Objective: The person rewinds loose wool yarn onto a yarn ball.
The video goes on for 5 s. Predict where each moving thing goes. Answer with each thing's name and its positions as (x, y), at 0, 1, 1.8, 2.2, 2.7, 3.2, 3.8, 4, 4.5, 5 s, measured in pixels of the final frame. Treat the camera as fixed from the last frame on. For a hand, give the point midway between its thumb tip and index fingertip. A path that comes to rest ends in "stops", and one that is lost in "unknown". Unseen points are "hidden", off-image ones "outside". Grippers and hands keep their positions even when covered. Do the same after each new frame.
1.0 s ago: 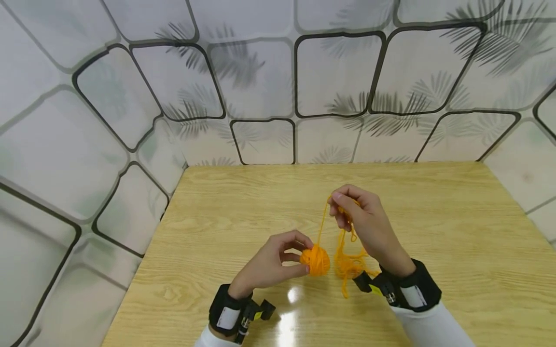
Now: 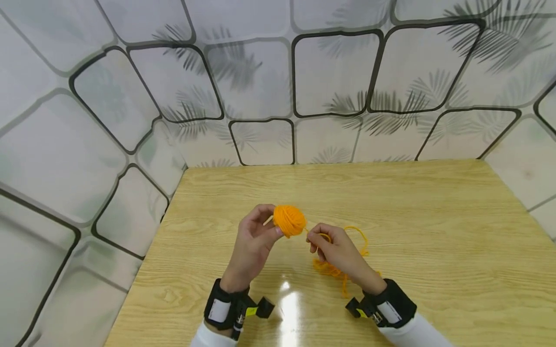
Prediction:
orange yarn ball: (289, 220) (287, 219) (304, 250) (313, 269) (294, 246) (278, 212) (294, 230) (309, 256) (310, 259) (280, 217)
left hand: (282, 220) (283, 220) (303, 250) (305, 264) (285, 243) (272, 215) (293, 233) (306, 253) (300, 254) (272, 218)
right hand: (308, 238) (311, 253) (341, 206) (340, 188) (319, 217) (298, 258) (320, 241) (327, 226) (320, 221) (303, 244)

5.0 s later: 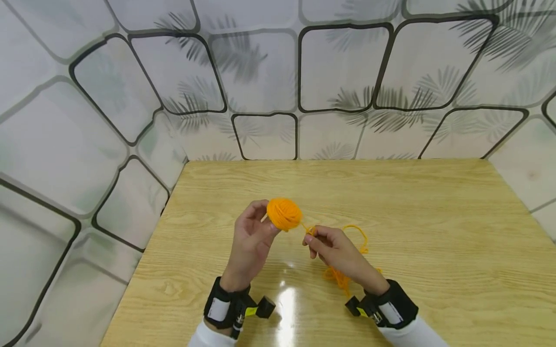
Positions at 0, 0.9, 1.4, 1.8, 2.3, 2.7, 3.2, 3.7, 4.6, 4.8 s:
orange yarn ball: (284, 214) (287, 215) (305, 241) (314, 261) (298, 228) (288, 209) (290, 212) (296, 229) (286, 225) (281, 217)
left hand: (276, 215) (283, 217) (301, 241) (309, 257) (290, 227) (281, 212) (285, 215) (292, 228) (277, 223) (274, 217)
right hand: (306, 242) (311, 270) (328, 222) (325, 195) (310, 216) (299, 243) (304, 251) (321, 230) (302, 243) (301, 255)

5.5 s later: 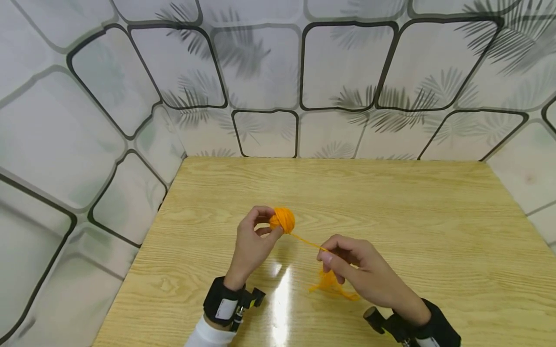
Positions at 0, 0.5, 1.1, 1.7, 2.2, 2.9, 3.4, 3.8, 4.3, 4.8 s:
orange yarn ball: (283, 220) (305, 258) (292, 250) (284, 223) (285, 230) (300, 250) (309, 259) (293, 217) (298, 211) (306, 226)
left hand: (279, 221) (300, 254) (284, 244) (279, 224) (283, 230) (297, 249) (301, 252) (284, 216) (292, 212) (301, 226)
right hand: (324, 258) (335, 222) (306, 233) (302, 264) (316, 254) (327, 221) (314, 197) (300, 222) (306, 242) (330, 213)

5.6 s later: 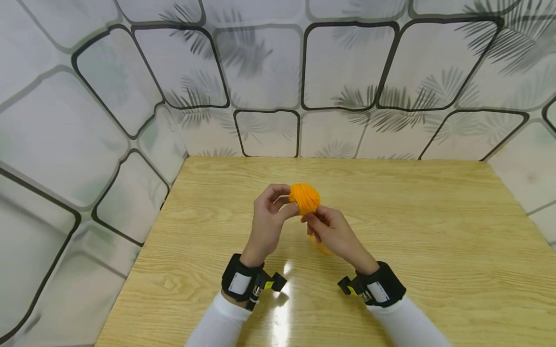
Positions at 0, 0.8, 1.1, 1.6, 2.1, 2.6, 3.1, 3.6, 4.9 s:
orange yarn ball: (305, 199) (311, 216) (319, 220) (307, 187) (305, 200) (315, 222) (305, 191) (302, 189) (305, 194)
left hand: (297, 198) (307, 213) (311, 215) (300, 185) (303, 196) (308, 218) (297, 189) stops
right hand: (306, 217) (327, 179) (317, 191) (312, 212) (327, 196) (326, 180) (307, 212) (318, 219) (308, 222)

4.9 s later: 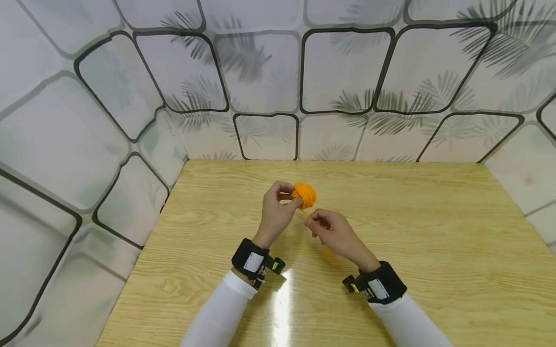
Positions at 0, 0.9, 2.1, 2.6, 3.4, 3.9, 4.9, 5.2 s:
orange yarn ball: (304, 196) (315, 217) (309, 225) (287, 190) (300, 216) (311, 242) (295, 203) (305, 227)
left hand: (298, 194) (306, 212) (301, 220) (280, 191) (295, 214) (303, 237) (290, 204) (301, 225)
right hand: (307, 223) (315, 211) (309, 225) (307, 243) (326, 214) (320, 202) (322, 246) (336, 213)

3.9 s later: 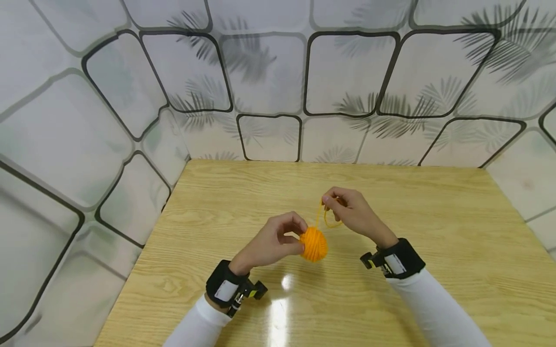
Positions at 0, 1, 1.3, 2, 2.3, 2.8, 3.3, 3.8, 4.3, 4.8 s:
orange yarn ball: (314, 244) (298, 204) (308, 229) (303, 217) (295, 201) (305, 211) (309, 219) (312, 221) (301, 206) (296, 203)
left hand: (306, 238) (293, 205) (304, 227) (294, 213) (287, 201) (298, 211) (303, 218) (303, 218) (293, 202) (289, 200)
right hand: (323, 203) (325, 247) (339, 215) (304, 227) (304, 242) (315, 231) (313, 212) (311, 203) (305, 224) (313, 237)

